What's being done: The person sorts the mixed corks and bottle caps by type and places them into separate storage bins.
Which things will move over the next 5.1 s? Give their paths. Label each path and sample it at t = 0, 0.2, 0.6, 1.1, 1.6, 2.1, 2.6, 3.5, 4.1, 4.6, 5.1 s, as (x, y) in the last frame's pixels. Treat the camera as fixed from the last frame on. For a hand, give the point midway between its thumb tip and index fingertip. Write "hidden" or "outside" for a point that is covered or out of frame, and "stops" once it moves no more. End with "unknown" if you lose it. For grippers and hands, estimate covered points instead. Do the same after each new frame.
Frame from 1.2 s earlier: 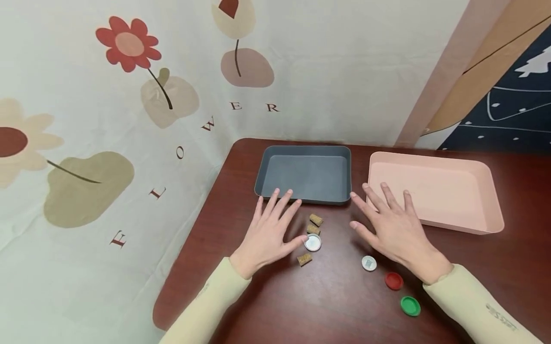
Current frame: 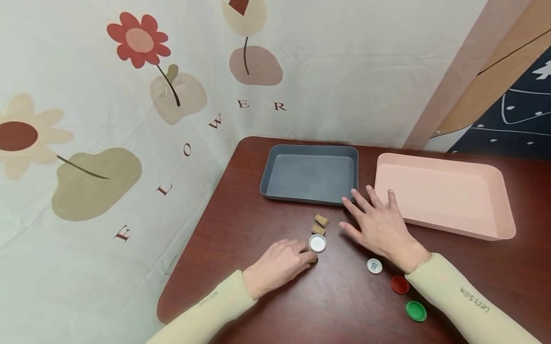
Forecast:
tan cork: hidden hidden (305, 193) (310, 173) (321, 173) (322, 174) (321, 158) stops
tan cork: (319, 230) (319, 230) (319, 230) (319, 230) (319, 230) (319, 230) (319, 230) (319, 230) (319, 231) (317, 230) (313, 217)
left hand: (305, 262) (304, 250) (299, 196) (305, 173) (314, 174) (316, 174) (310, 172) (309, 230) (307, 234) (308, 232) (301, 221)
right hand: (336, 213) (336, 214) (336, 214) (340, 210) (342, 211) (344, 199) stops

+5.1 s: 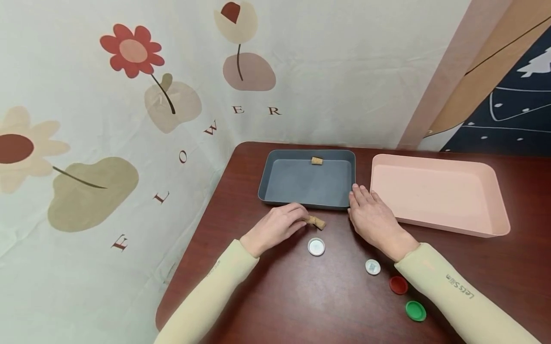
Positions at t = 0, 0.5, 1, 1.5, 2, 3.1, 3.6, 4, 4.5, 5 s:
tan cork: (311, 220) (308, 202) (312, 188) (315, 180) (314, 185) (322, 200) stops
tan cork: (319, 224) (319, 224) (319, 224) (319, 224) (319, 224) (319, 224) hidden hidden hidden (306, 205)
left hand: (299, 224) (297, 207) (302, 191) (305, 182) (306, 184) (313, 220) (318, 231) (312, 228) (308, 228) (300, 208)

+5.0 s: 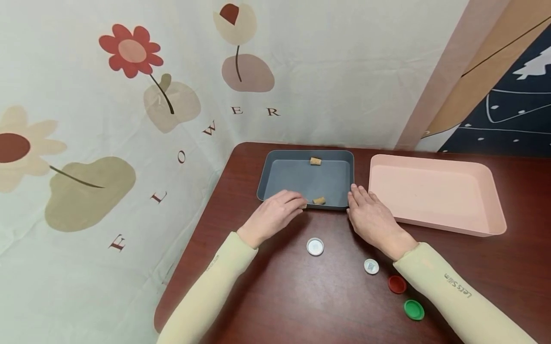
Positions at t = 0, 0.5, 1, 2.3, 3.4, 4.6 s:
tan cork: (304, 205) (304, 186) (307, 178) (304, 182) (274, 164) (274, 164)
left hand: (298, 208) (297, 187) (300, 178) (302, 182) (295, 198) (262, 185)

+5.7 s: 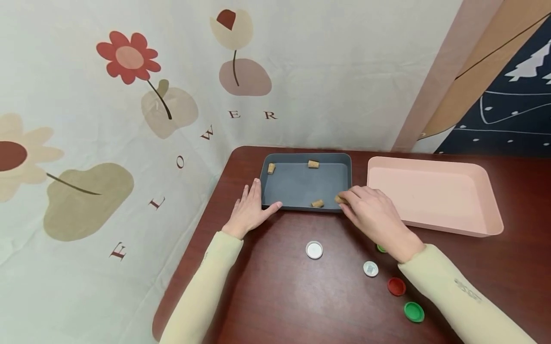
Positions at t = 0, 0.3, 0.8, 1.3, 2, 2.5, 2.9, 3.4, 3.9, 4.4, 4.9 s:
tan cork: (339, 199) (332, 194) (327, 194) (329, 201) stops
tan cork: hidden hidden hidden hidden hidden hidden hidden hidden (385, 231) (363, 208) (343, 195)
right hand: (334, 203) (326, 196) (322, 197) (329, 195) (372, 224) (383, 244) (391, 244) (394, 245) (378, 232) (356, 210) (336, 197)

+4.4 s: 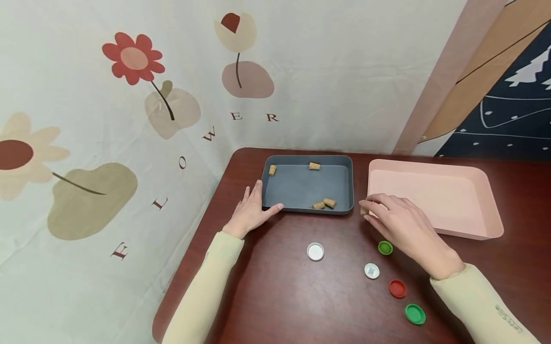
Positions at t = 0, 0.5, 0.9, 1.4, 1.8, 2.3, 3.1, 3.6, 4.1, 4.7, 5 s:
tan cork: (364, 210) (344, 197) (337, 195) (336, 196) (344, 202) stops
right hand: (357, 212) (337, 198) (332, 199) (330, 197) (349, 186) (412, 194) (495, 202) (488, 213) (481, 216) (479, 220) (479, 222)

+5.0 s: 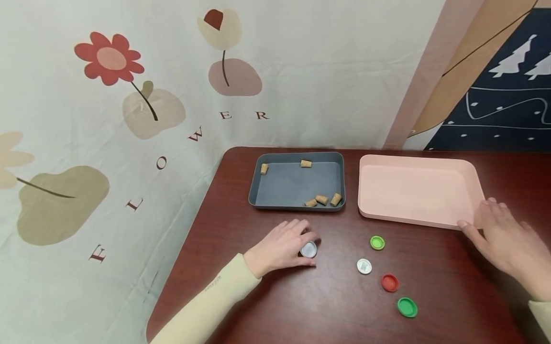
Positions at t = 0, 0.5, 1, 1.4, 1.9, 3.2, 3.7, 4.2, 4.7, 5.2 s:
white bottle cap: (308, 248) (310, 248) (349, 211) (377, 197) (384, 195) (379, 197) stops
lime green bottle cap: (377, 243) (377, 243) (377, 243) (377, 243) (377, 243) (377, 243) (378, 245) (380, 247) (385, 249) (392, 217)
left hand: (310, 251) (306, 250) (346, 213) (374, 196) (380, 192) (394, 239) (388, 256) (372, 248) (378, 248) (388, 217)

